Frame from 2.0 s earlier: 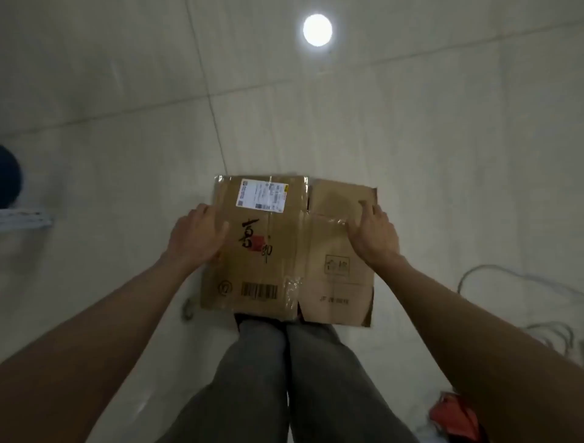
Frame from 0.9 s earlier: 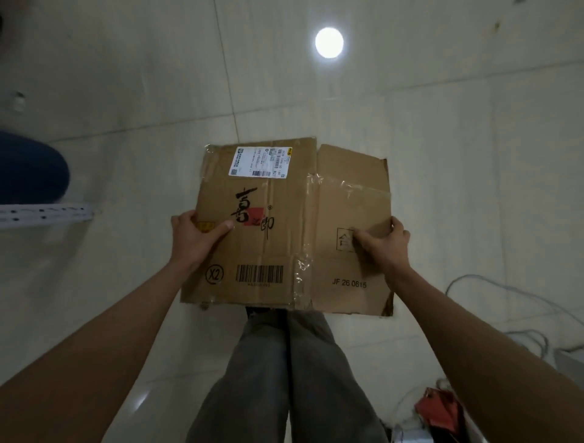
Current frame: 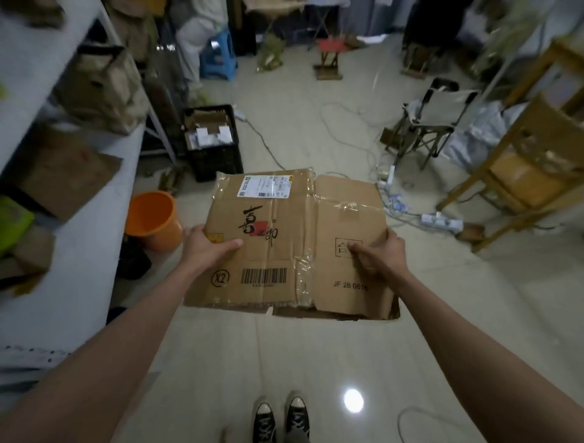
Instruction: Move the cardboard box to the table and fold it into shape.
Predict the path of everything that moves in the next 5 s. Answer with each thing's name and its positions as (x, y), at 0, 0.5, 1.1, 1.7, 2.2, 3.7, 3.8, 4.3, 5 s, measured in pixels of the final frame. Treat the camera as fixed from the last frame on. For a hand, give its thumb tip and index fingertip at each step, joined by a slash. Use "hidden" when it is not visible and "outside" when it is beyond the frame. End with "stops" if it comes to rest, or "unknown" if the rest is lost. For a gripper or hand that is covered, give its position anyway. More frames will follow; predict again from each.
brown cardboard box with red logo: (294, 245) (318, 162) (284, 62) (283, 7) outside outside outside outside outside
left hand: (242, 242)/(214, 232) (254, 151)/(220, 143) (235, 57)/(200, 45) (248, 3)/outside outside outside outside outside outside
right hand: (344, 243)/(376, 233) (379, 165)/(416, 148) (328, 61)/(367, 42) (314, 7)/outside outside outside outside outside outside

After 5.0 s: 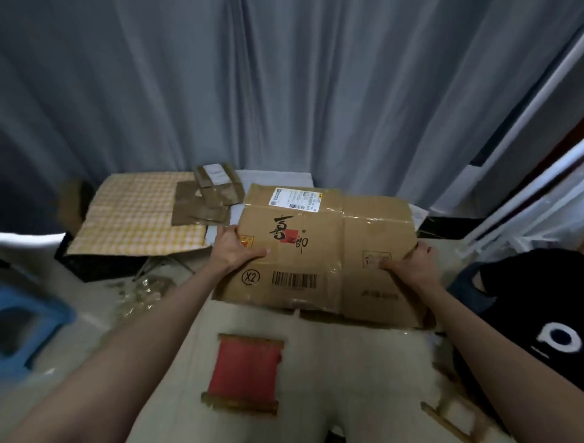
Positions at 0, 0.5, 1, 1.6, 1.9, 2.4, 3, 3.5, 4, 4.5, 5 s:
brown cardboard box with red logo: (324, 256) (296, 204) (281, 173) (260, 160) (253, 164) (249, 179) (252, 206) (248, 209) (241, 213) (242, 214) (244, 208)
left hand: (272, 251)/(241, 230) (255, 212)/(216, 204) (247, 179)/(215, 175) (230, 164)/(203, 158) (224, 167)/(200, 161) (221, 181)/(207, 175) (227, 209)/(214, 199) (223, 209)/(214, 201) (229, 231)/(228, 216) (227, 209)/(225, 207) (229, 199)/(227, 202)
right hand: (374, 261)/(411, 244) (328, 193)/(345, 181) (309, 168)/(326, 153) (285, 160)/(302, 153) (278, 164)/(299, 159) (272, 182)/(293, 178) (272, 209)/(289, 203) (269, 212)/(288, 205) (262, 215)/(278, 213) (264, 227)/(270, 230) (270, 217)/(273, 213)

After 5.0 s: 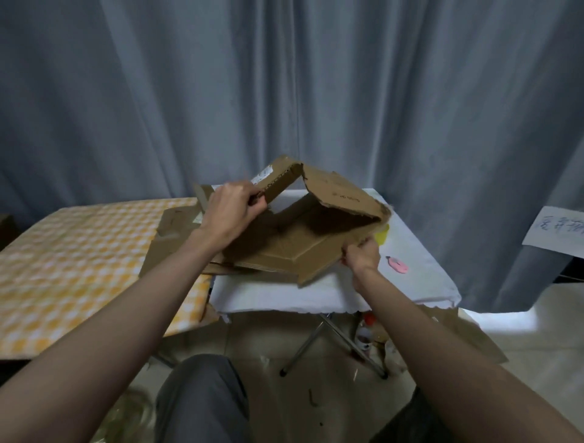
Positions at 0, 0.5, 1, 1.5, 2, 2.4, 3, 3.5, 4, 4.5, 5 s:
brown cardboard box with red logo: (292, 224) (315, 175) (305, 225) (304, 224) (298, 227) (298, 231) (298, 233) (297, 236) (311, 236) (314, 231) (317, 222)
left hand: (261, 196)/(257, 205) (234, 106)/(228, 122) (224, 158)/(219, 168) (237, 158)/(241, 156) (280, 192)/(247, 148) (288, 198)/(278, 151) (292, 196)/(279, 171) (242, 121)/(233, 151) (305, 183)/(303, 168) (308, 179)/(296, 180) (322, 172)/(302, 169)
right hand: (346, 244)/(349, 235) (402, 119)/(395, 141) (385, 157)/(388, 161) (364, 164)/(357, 170) (347, 152)/(346, 160) (348, 168)/(354, 178) (335, 130)/(321, 145) (303, 175)/(299, 170) (315, 177)/(312, 169) (321, 179)/(326, 184) (328, 171)/(335, 185)

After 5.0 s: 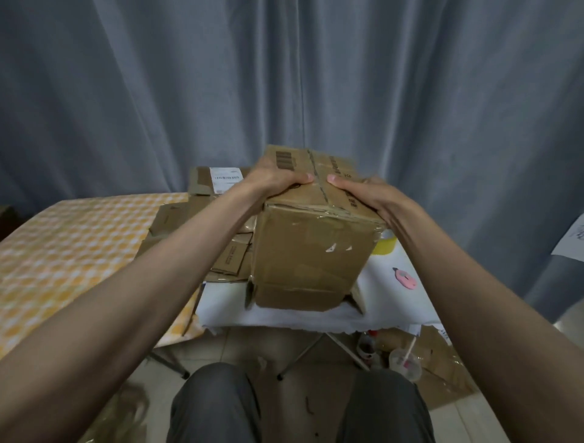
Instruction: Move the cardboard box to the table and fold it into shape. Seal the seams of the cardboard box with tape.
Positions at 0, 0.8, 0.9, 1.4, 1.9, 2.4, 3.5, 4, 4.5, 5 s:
brown cardboard box with red logo: (312, 233) (296, 225) (301, 226) (310, 231) (311, 238) (312, 237) (325, 237) (325, 236) (333, 240) (335, 246)
yellow tape roll: (383, 243) (383, 243) (383, 243) (383, 243) (383, 243) (383, 243) (389, 239) (401, 207) (398, 189) (381, 167)
left hand: (318, 176)/(298, 170) (296, 172)/(279, 170) (302, 172)/(285, 171) (322, 177)/(293, 173) (321, 189)/(300, 176) (321, 185)/(303, 176) (341, 184)/(344, 173) (339, 174)/(340, 171) (345, 183)/(343, 169) (333, 200)/(332, 188)
right hand: (326, 175)/(335, 190) (306, 172)/(313, 179) (312, 172)/(318, 181) (326, 180)/(332, 195) (332, 193)/(333, 207) (329, 188)/(332, 199) (377, 222)/(375, 225) (394, 208)/(400, 210) (394, 190)/(393, 190) (381, 176)/(378, 172)

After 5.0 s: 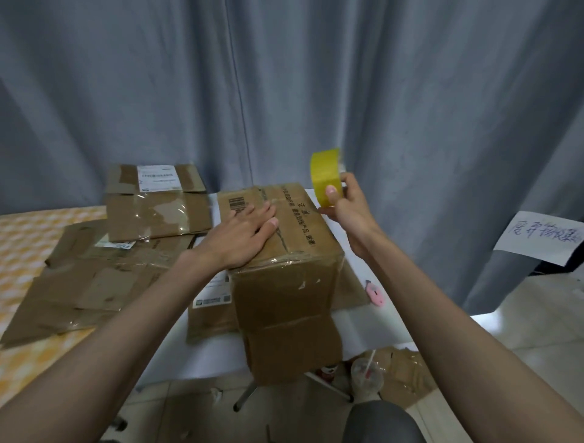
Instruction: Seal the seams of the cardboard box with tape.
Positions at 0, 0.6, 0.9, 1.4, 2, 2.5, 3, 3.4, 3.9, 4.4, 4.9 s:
brown cardboard box with red logo: (283, 269) (282, 276) (282, 276) (282, 276) (282, 276) (282, 276) (282, 276) (282, 276) (282, 276) (276, 282) (276, 281)
yellow tape roll: (328, 178) (282, 177) (286, 178) (289, 174) (295, 176) (295, 175) (290, 170) (280, 164) (282, 181) (274, 189) (279, 193)
left hand: (275, 218)/(275, 202) (275, 179)/(274, 146) (286, 188)/(287, 165) (298, 174)/(286, 162) (282, 169)/(279, 173) (282, 163)/(282, 152) (279, 158)/(281, 155) (255, 117)/(260, 119) (258, 168)/(265, 166) (260, 175)/(267, 179) (253, 168)/(259, 172)
right hand: (329, 188)/(326, 183) (285, 193)/(282, 186) (289, 191)/(285, 186) (286, 196)/(284, 185) (281, 200)/(282, 189) (292, 180)/(289, 188) (283, 195)/(296, 190) (283, 187)/(293, 179) (278, 163)/(292, 171) (259, 207)/(281, 198) (272, 195)/(280, 189)

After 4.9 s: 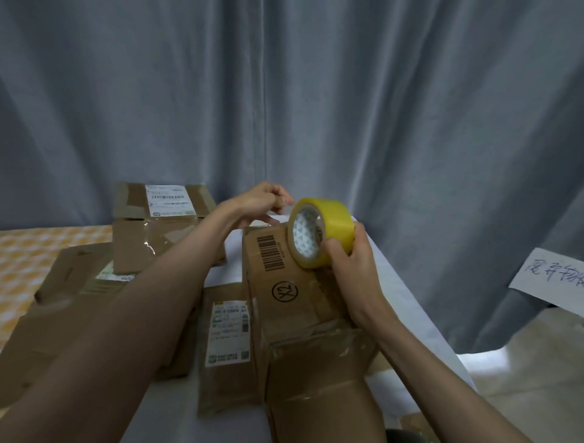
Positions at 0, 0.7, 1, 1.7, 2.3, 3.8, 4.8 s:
brown cardboard box with red logo: (308, 329) (310, 328) (310, 325) (307, 331) (309, 327) (315, 307) (313, 304)
yellow tape roll: (320, 233) (326, 238) (324, 239) (322, 238) (338, 268) (381, 358) (331, 352)
left hand: (283, 199)/(289, 204) (291, 212)/(297, 214) (283, 210)/(294, 216) (294, 218)/(292, 237) (295, 228)/(302, 222) (288, 235)/(305, 226) (338, 296)/(315, 245)
right hand: (321, 239)/(327, 231) (342, 230)/(331, 228) (350, 236)/(334, 235) (343, 224)/(323, 237) (360, 239)/(334, 248) (391, 298)/(388, 344) (361, 314)/(349, 337)

